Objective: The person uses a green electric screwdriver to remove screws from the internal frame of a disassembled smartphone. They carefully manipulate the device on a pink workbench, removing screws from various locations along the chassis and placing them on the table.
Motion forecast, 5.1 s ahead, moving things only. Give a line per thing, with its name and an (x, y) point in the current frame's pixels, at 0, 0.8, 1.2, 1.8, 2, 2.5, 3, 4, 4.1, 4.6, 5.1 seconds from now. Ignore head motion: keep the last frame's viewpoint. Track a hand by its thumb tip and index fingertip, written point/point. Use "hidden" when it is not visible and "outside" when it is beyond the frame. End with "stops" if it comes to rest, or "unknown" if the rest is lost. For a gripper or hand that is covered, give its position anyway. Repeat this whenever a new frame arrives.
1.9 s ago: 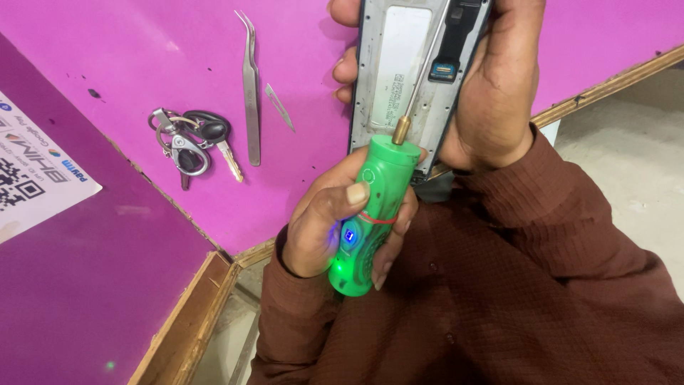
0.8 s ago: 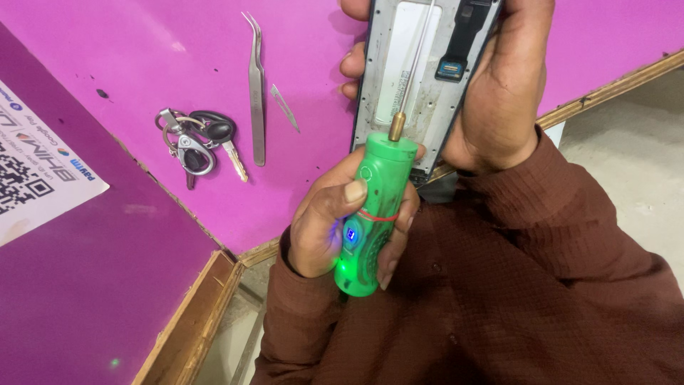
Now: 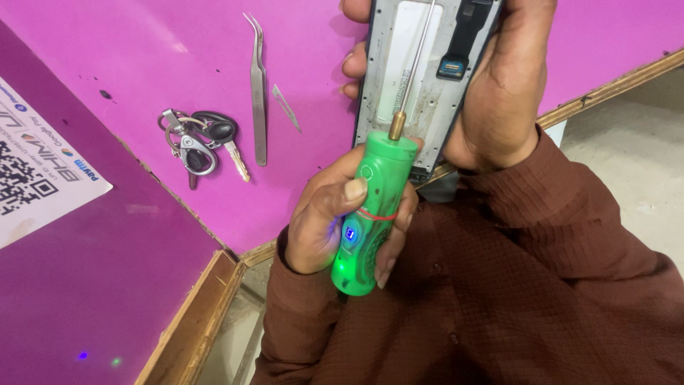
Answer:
green electric screwdriver: (375, 200) (375, 198) (372, 196) (375, 200) (375, 199) (370, 194) (388, 203) (362, 236) (344, 266) (363, 339) (379, 346)
disassembled smartphone frame: (425, 58) (426, 56) (426, 55) (425, 57) (424, 57) (426, 55) (425, 60) (435, 50) (419, 75) (382, 101) (375, 151)
left hand: (352, 176)/(415, 144) (351, 177)/(414, 139) (344, 175)/(410, 137) (351, 177)/(416, 137) (351, 175)/(418, 136) (340, 171)/(410, 132) (368, 180)/(433, 145) (331, 235)/(395, 168) (313, 281)/(368, 197) (374, 359)/(384, 277) (394, 365)/(402, 290)
right hand: outside/(392, 16) outside/(389, 16) outside/(390, 19) outside/(390, 16) outside/(387, 20) outside/(389, 17) outside/(383, 19) outside outside (430, 35)/(435, 47) (475, 215)/(462, 175)

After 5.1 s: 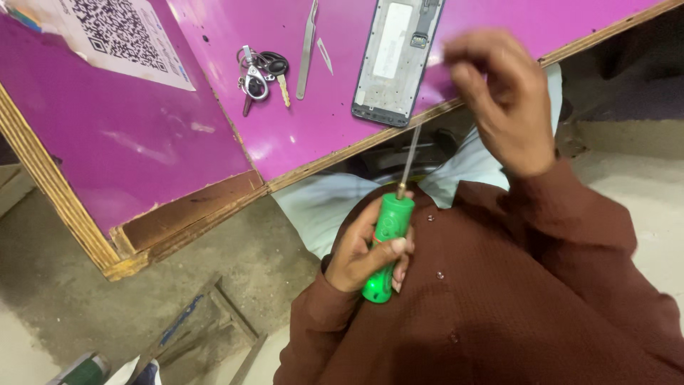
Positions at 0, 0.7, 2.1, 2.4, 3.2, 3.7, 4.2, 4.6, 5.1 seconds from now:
green electric screwdriver: (389, 237) (403, 255) (323, 177) (345, 134) (352, 122) (332, 124) (329, 118) stops
disassembled smartphone frame: (397, 46) (397, 46) (377, 28) (387, 10) (383, 19) stops
left hand: (402, 244)/(410, 194) (410, 268)/(433, 225) (319, 179)/(332, 141) (336, 132)/(355, 102) (340, 104)/(369, 109) (324, 105)/(348, 107) (318, 94)/(346, 101) stops
right hand: (458, 73)/(450, 57) (496, 87)/(492, 96) (379, 76)/outside (409, 67)/outside (419, 87)/outside (420, 81)/outside (424, 83)/outside stops

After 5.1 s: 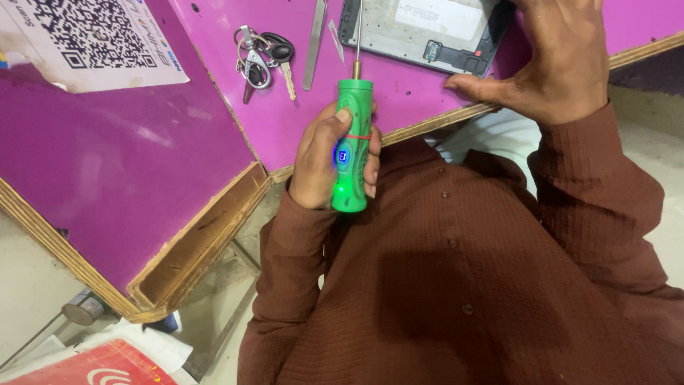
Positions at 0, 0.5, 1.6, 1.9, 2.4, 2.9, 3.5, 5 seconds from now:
left hand: (341, 110)/(374, 111) (342, 110)/(375, 112) (350, 113)/(377, 119) (353, 114)/(380, 120) (350, 114)/(383, 119) (343, 111)/(379, 117) (349, 110)/(383, 116) (358, 108)/(388, 115)
right hand: (461, 90)/(511, 0) (465, 89)/(510, 5) (461, 91)/(505, 16) (460, 91)/(501, 21) (460, 91)/(502, 22) (462, 90)/(502, 22) (461, 90)/(498, 23) (466, 85)/(499, 18)

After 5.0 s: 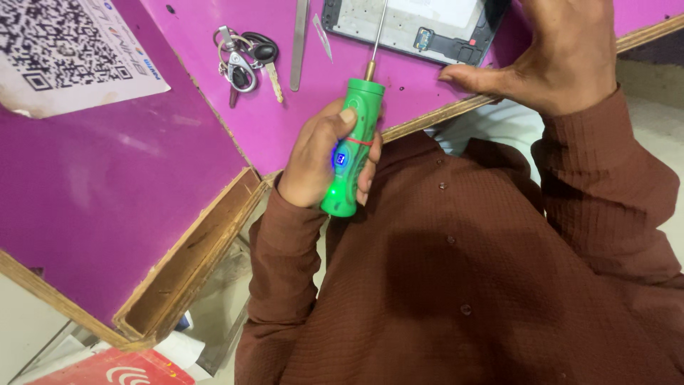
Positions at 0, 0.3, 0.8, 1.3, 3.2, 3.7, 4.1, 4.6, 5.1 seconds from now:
green electric screwdriver: (355, 135) (353, 134) (355, 133) (374, 131) (366, 111) stops
disassembled smartphone frame: (417, 10) (417, 7) (415, 7) (424, 9) hidden outside outside outside outside
left hand: (346, 107)/(378, 111) (345, 107)/(377, 114) (349, 107)/(371, 124) (371, 107)/(385, 119) (379, 115)/(368, 77) (376, 124)/(367, 84) (376, 122)/(369, 82) (379, 124)/(374, 86) (378, 126)/(375, 88)
right hand: (462, 74)/(495, 0) (459, 76)/(497, 0) (457, 78)/(495, 4) (439, 77)/outside unknown

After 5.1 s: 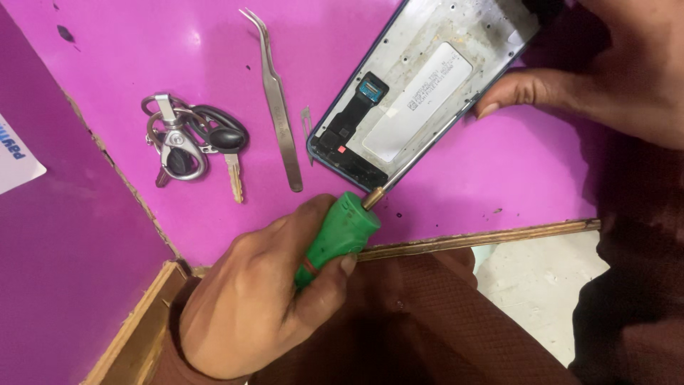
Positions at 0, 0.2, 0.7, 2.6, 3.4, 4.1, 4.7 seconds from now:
disassembled smartphone frame: (423, 77) (420, 76) (420, 84) hidden (417, 94) stops
right hand: (494, 111)/(494, 16) (493, 108)/(487, 17) (489, 117)/outside unknown

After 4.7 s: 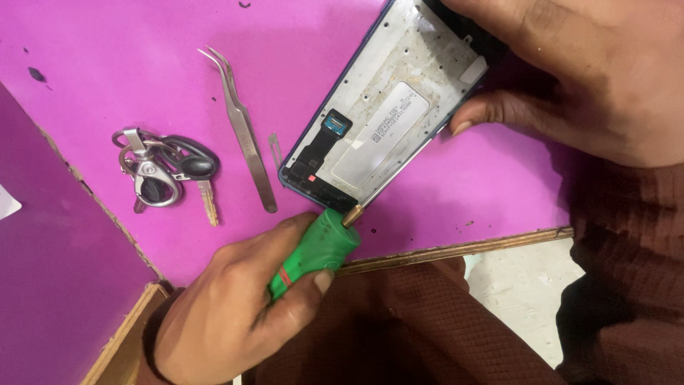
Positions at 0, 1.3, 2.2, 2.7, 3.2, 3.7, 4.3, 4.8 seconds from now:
green electric screwdriver: (306, 259) (303, 255) (298, 255) (298, 256) (301, 247) (367, 310) outside outside
disassembled smartphone frame: (388, 104) (388, 103) (391, 111) (392, 115) (395, 119) (335, 297) stops
left hand: (315, 281)/(327, 227) (316, 278)/(324, 225) (311, 273)/(324, 225) (310, 271)/(320, 222) (309, 266)/(323, 220) (377, 320)/(382, 262) outside/(371, 347) outside/(372, 349)

